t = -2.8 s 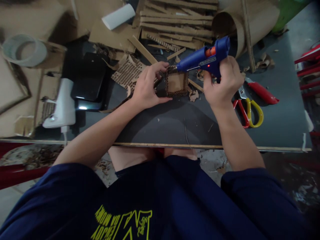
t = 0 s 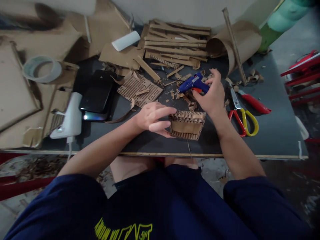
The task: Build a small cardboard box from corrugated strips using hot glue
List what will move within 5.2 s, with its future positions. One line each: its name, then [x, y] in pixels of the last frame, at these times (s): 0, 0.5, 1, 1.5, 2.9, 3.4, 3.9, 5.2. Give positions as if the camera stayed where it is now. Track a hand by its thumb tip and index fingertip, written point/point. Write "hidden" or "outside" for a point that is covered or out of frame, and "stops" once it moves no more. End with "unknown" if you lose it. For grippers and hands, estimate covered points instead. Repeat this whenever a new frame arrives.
right hand: [193, 91]/[206, 72] [192, 92]/[189, 85] [191, 92]/[188, 92] [184, 95]/[183, 94] [182, 96]/[182, 90] [183, 96]/[182, 90] [182, 96]/[181, 91] [187, 93]/[185, 89]

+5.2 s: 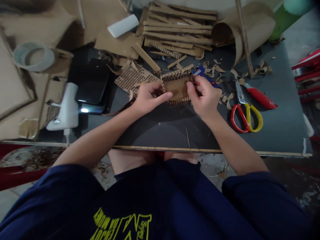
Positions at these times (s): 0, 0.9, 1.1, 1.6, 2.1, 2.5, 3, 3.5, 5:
left hand: [173, 95]/[162, 98] [165, 87]/[158, 94] [165, 89]/[159, 94] [166, 90]/[159, 94] [166, 89]/[161, 92] stops
right hand: [189, 84]/[187, 80] [189, 85]/[184, 79] [187, 85]/[184, 82] [187, 86]/[184, 86] [189, 84]/[185, 86] [188, 86]/[184, 87] [187, 90]/[185, 89] [191, 95]/[187, 95] [177, 95]/[189, 100]

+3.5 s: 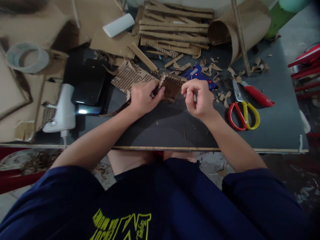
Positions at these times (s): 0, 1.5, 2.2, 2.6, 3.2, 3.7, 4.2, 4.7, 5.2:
small cardboard box: [172, 87] [173, 87] [171, 85] [172, 87] [172, 87] [168, 88] [168, 97] stops
left hand: [163, 88]/[159, 90] [163, 88]/[158, 90] [162, 87]/[157, 89] [162, 88]/[158, 89] [162, 87]/[157, 91] [159, 83]/[149, 95] [163, 92]/[149, 101] [175, 99]/[173, 87] [170, 91]/[168, 91]
right hand: [189, 94]/[185, 94] [174, 94]/[186, 100] [171, 104]/[169, 103] [176, 100]/[165, 84] [186, 86]/[183, 81] [205, 79]/[176, 79] [225, 67]/[188, 69] [203, 79]/[174, 78] [199, 81]/[172, 75]

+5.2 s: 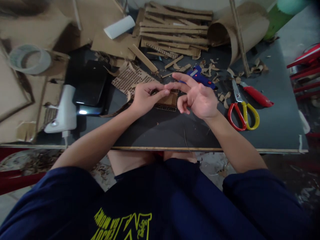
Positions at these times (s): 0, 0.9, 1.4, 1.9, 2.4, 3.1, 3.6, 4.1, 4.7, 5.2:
small cardboard box: [167, 101] [167, 101] [167, 101] [167, 101] [166, 98] [163, 102] [165, 99] [164, 97] [171, 84] [175, 109]
left hand: [170, 92]/[168, 92] [161, 78]/[162, 80] [162, 79]/[160, 83] [164, 85]/[163, 84] [148, 67]/[134, 49] [163, 90]/[164, 86] [166, 89]/[165, 83] [168, 92]/[164, 83] [158, 81]/[158, 68] [165, 106]/[165, 99]
right hand: [199, 82]/[172, 76] [198, 81]/[182, 76] [196, 82]/[180, 84] [199, 78]/[186, 87] [171, 105]/[172, 97] [182, 87]/[179, 89] [168, 103]/[175, 105] [169, 101]/[168, 100] [178, 86]/[182, 92] [187, 89]/[202, 101]

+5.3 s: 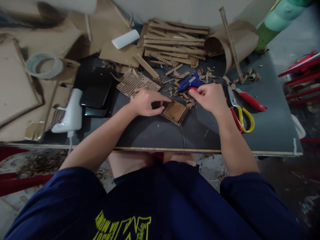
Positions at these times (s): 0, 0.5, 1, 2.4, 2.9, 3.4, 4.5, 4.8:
blue hot glue gun: [192, 82] [192, 83] [204, 77] [201, 80] stops
narrow corrugated cardboard strip: hidden hidden [188, 91] [170, 93] [172, 94] [174, 93] [166, 79] [161, 80]
left hand: [163, 108]/[169, 103] [154, 85]/[155, 84] [155, 89]/[159, 88] [167, 89]/[164, 96] [169, 92]/[164, 97] [171, 98]/[172, 94] [170, 95]/[168, 74] [170, 97]/[166, 81]
right hand: [189, 91]/[199, 100] [190, 93]/[197, 85] [203, 81]/[209, 79] [176, 100]/[174, 98] [179, 96]/[177, 98] [178, 98]/[175, 95] [173, 105]/[169, 99] [173, 103]/[170, 99]

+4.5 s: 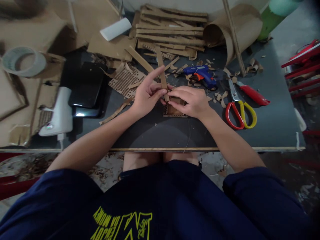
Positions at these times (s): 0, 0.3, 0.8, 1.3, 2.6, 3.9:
narrow corrugated cardboard strip: [162, 73] [157, 75] [155, 76] [155, 77] [152, 77] [157, 76]
left hand: [167, 91]/[164, 68] [167, 93]/[163, 75] [168, 93]/[164, 92] [168, 90]/[167, 87] [169, 93]/[166, 89] [173, 97]/[170, 92]
right hand: [171, 102]/[166, 95] [171, 100]/[167, 95] [172, 99]/[168, 97] [173, 99]/[169, 98] [176, 98]/[173, 100] [176, 97]/[174, 98]

